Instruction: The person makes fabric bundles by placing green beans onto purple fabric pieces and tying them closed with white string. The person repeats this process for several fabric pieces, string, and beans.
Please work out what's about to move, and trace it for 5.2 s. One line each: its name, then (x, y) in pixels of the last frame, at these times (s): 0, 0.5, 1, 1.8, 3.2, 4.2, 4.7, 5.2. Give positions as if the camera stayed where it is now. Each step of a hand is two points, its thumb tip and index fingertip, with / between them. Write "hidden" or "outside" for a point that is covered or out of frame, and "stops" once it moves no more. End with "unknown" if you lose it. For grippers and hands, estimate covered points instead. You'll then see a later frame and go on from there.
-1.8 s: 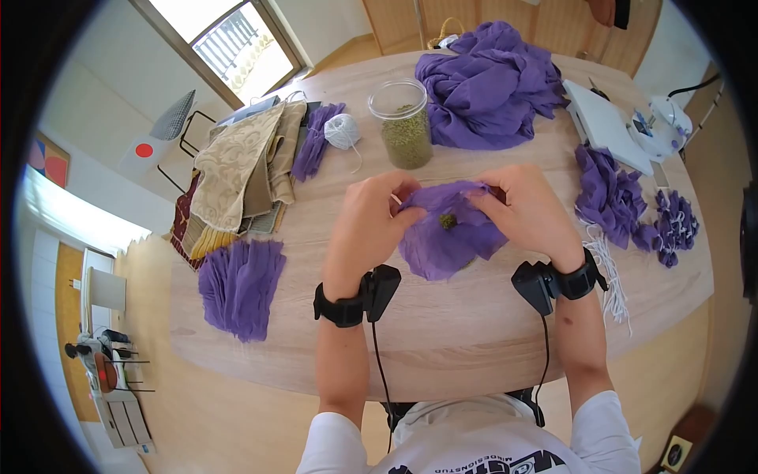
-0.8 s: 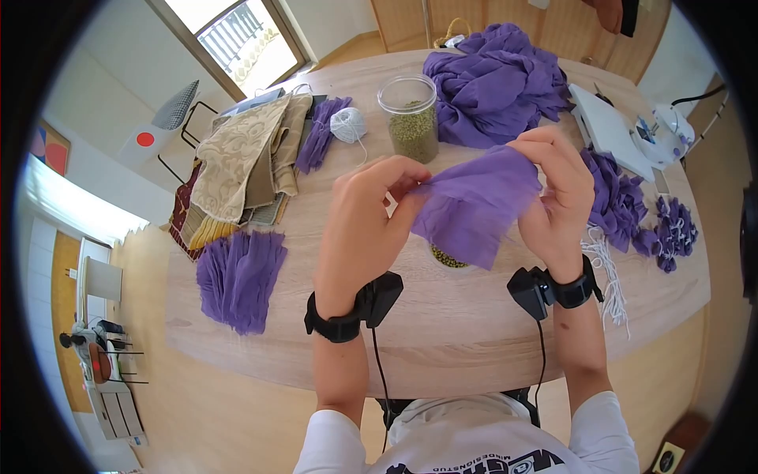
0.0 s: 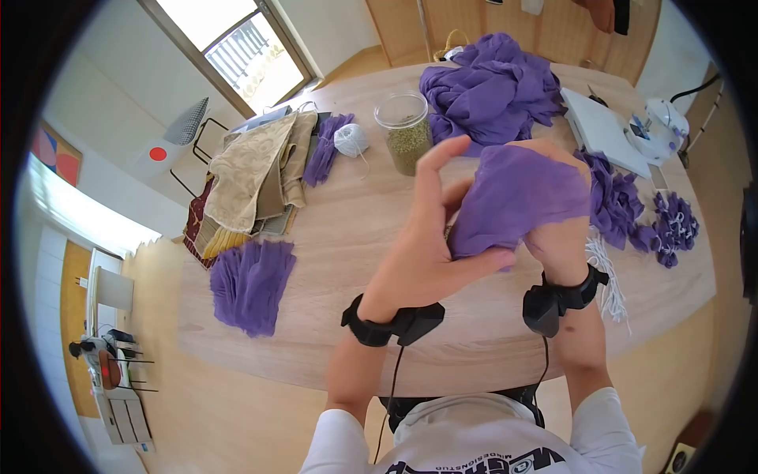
purple fabric square: (512, 199) (315, 219) (271, 272) (270, 285) hidden hidden hidden hidden
purple fabric piece: hidden hidden hidden (600, 206) (479, 170) (454, 144) (458, 153) (454, 164)
short white string: hidden hidden hidden hidden (471, 199) (448, 173) (468, 191) (461, 207)
left hand: (505, 253)/(463, 140) (296, 239)/(288, 223) (300, 282)/(267, 245) (363, 191)/(370, 199) (464, 186)/(447, 164) (445, 182)/(440, 163) (452, 189)/(453, 169) (443, 200)/(448, 187)
right hand: (511, 182)/(497, 154) (546, 125)/(545, 125) (559, 123)/(556, 124) (598, 203)/(603, 192) (482, 147)/(480, 135) (469, 185)/(460, 154) (476, 189)/(475, 166) (470, 201)/(469, 180)

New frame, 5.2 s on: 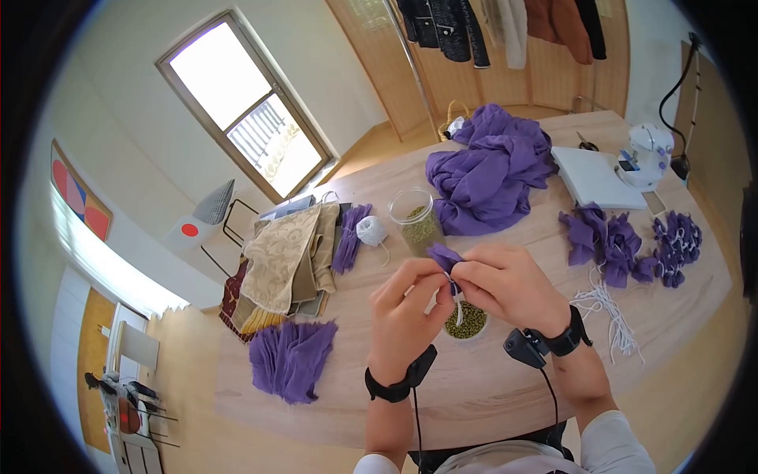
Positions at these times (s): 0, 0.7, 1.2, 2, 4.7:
purple fabric piece: (448, 262) (448, 267) (449, 265) (485, 282) hidden
short white string: (456, 294) (444, 280) (450, 282) hidden hidden
left hand: (443, 289)/(445, 280) (436, 287)/(437, 279) (442, 285)/(439, 277) (446, 292)/(432, 293) unknown
right hand: (462, 288)/(458, 274) (463, 288)/(456, 273) (463, 282)/(454, 274) (498, 260)/(491, 252) unknown

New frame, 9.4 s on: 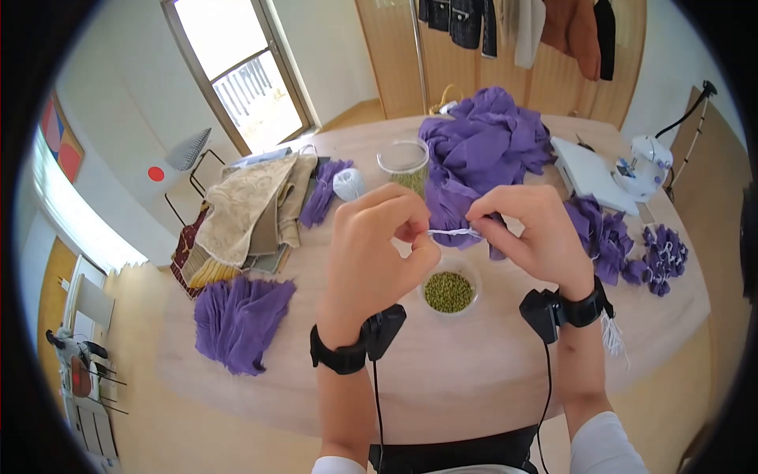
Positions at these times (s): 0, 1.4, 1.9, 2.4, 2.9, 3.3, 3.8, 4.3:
purple fabric piece: (464, 228) (458, 273) (460, 261) (465, 241) (467, 231) (297, 284) (296, 311) (296, 311)
short white string: (452, 232) (432, 264) (426, 252) (424, 223) (378, 250) (391, 268) (404, 286) (417, 303)
left hand: (419, 237)/(416, 229) (426, 257)/(414, 254) (416, 244)/(407, 236) (409, 218)/(403, 212) (367, 246)/(361, 246) (357, 301)/(355, 303) (360, 299)/(352, 299) (387, 305)/(379, 305)
right hand: (483, 224)/(478, 216) (453, 271)/(453, 261) (456, 260)/(449, 250) (472, 223)/(453, 210) (472, 200)/(457, 194) (245, 273)/(243, 239) (347, 306)/(352, 293) (443, 289)/(453, 286)

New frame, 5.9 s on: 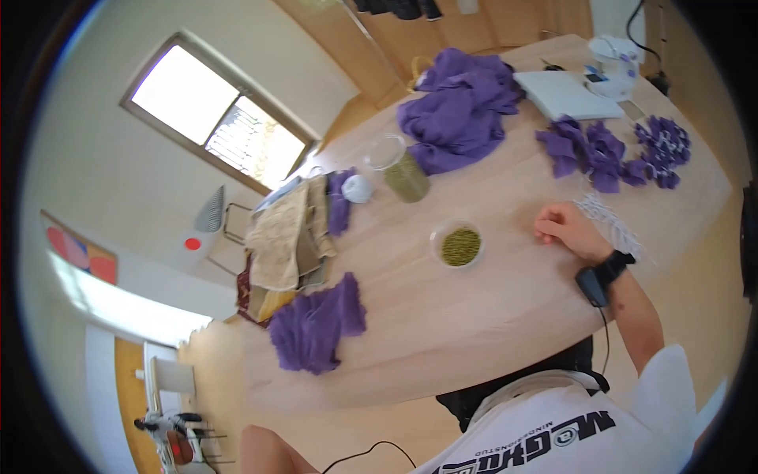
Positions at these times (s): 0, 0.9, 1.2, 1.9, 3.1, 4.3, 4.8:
left hand: outside (182, 449)/(143, 380) (264, 347)/(254, 293) (369, 271)/(366, 252) (522, 180)/(516, 168) (497, 173)/(488, 159) unknown

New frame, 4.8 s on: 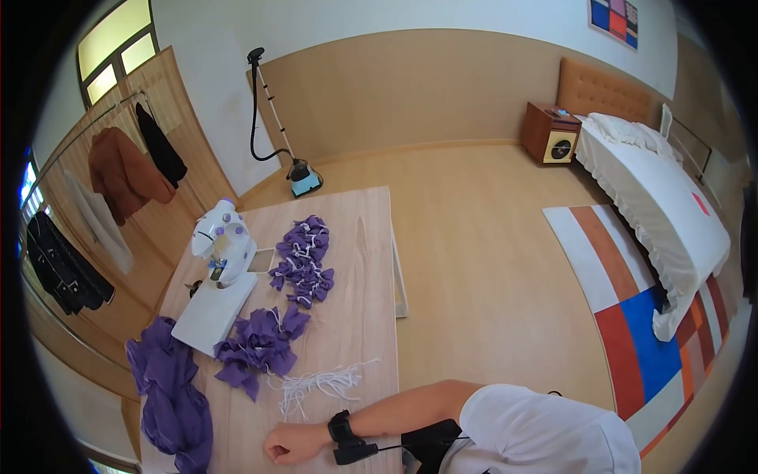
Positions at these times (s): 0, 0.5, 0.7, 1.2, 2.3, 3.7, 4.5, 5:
purple fabric bundle: (238, 369) (238, 369) (238, 369) (238, 369) (238, 369) (219, 423) outside outside

